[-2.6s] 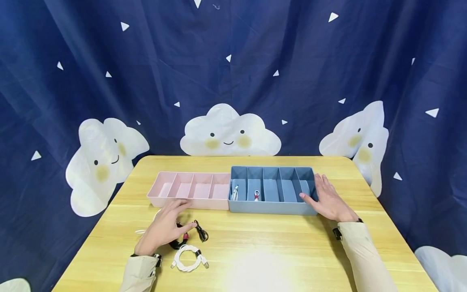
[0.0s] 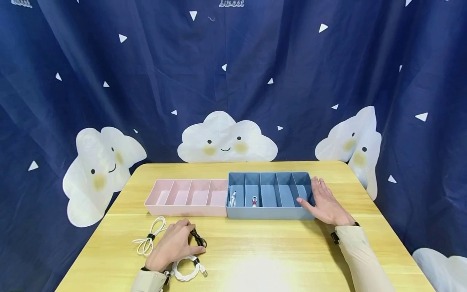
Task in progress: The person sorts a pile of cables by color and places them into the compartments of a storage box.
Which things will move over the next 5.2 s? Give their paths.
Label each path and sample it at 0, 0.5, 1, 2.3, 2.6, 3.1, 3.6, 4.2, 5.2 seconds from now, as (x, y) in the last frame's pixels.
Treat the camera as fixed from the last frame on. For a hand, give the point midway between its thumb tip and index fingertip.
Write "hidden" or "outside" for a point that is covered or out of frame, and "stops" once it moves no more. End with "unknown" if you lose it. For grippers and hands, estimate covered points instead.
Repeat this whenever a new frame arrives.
small black bundled cable: (198, 238) (197, 238) (197, 237) (197, 237) (198, 235) (199, 233) (201, 231) (203, 227) (205, 213)
left hand: (198, 240) (197, 240) (196, 239) (197, 237) (197, 235) (198, 232) (200, 229) (202, 225) (204, 212)

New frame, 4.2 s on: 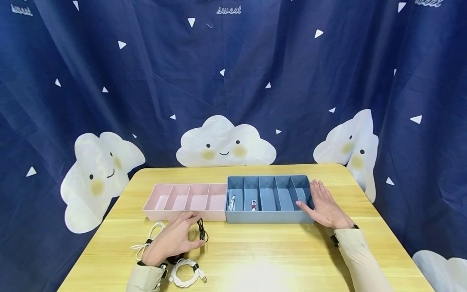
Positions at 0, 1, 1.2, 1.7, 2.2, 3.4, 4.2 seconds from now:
small black bundled cable: (202, 231) (204, 216) (205, 213) (207, 208) (208, 204) (210, 199) (212, 199)
left hand: (201, 229) (203, 216) (204, 213) (206, 205) (207, 201) (209, 198) (212, 198)

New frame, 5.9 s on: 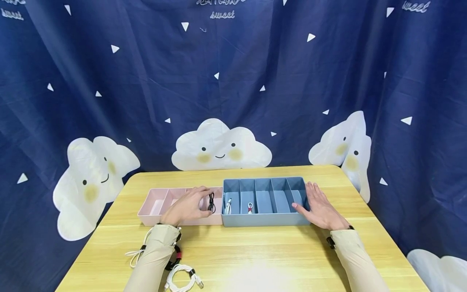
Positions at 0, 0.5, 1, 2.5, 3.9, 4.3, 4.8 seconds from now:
left hand: (212, 201) (212, 201) (210, 202) (198, 203) (171, 218) (168, 224) (162, 228)

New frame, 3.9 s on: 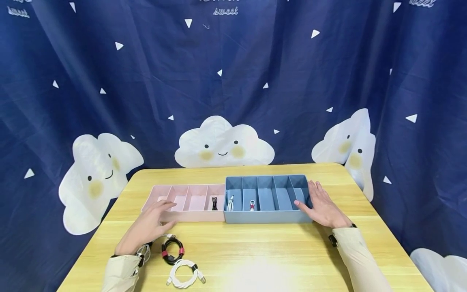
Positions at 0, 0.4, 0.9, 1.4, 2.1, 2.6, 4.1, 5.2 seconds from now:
white figure-eight cable with black strap: (144, 251) (144, 251) (144, 251) (144, 251) (144, 251) (144, 251) (153, 242) (151, 245)
left hand: (173, 214) (170, 220) (165, 224) (158, 226) (155, 231) (156, 234) (153, 235) (149, 249)

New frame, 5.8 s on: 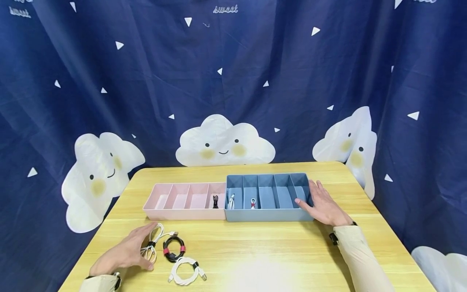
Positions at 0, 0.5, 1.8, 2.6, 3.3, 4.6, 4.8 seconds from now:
white figure-eight cable with black strap: (151, 244) (153, 242) (154, 237) (158, 235) (164, 230) (177, 218) (180, 215)
left hand: (153, 247) (156, 244) (159, 237) (164, 234) (169, 230) (181, 217) (184, 215)

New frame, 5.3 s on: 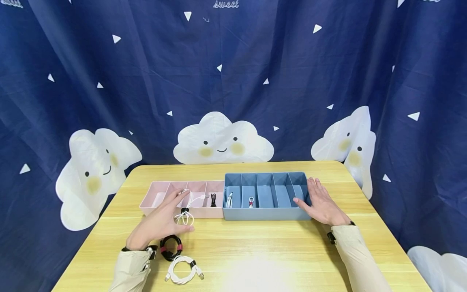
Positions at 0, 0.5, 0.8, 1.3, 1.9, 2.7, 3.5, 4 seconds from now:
white figure-eight cable with black strap: (185, 210) (191, 205) (194, 204) (203, 201) (214, 199) (228, 197) (241, 196) (248, 195)
left hand: (189, 210) (197, 205) (201, 204) (207, 201) (221, 199) (235, 197) (248, 196) (255, 195)

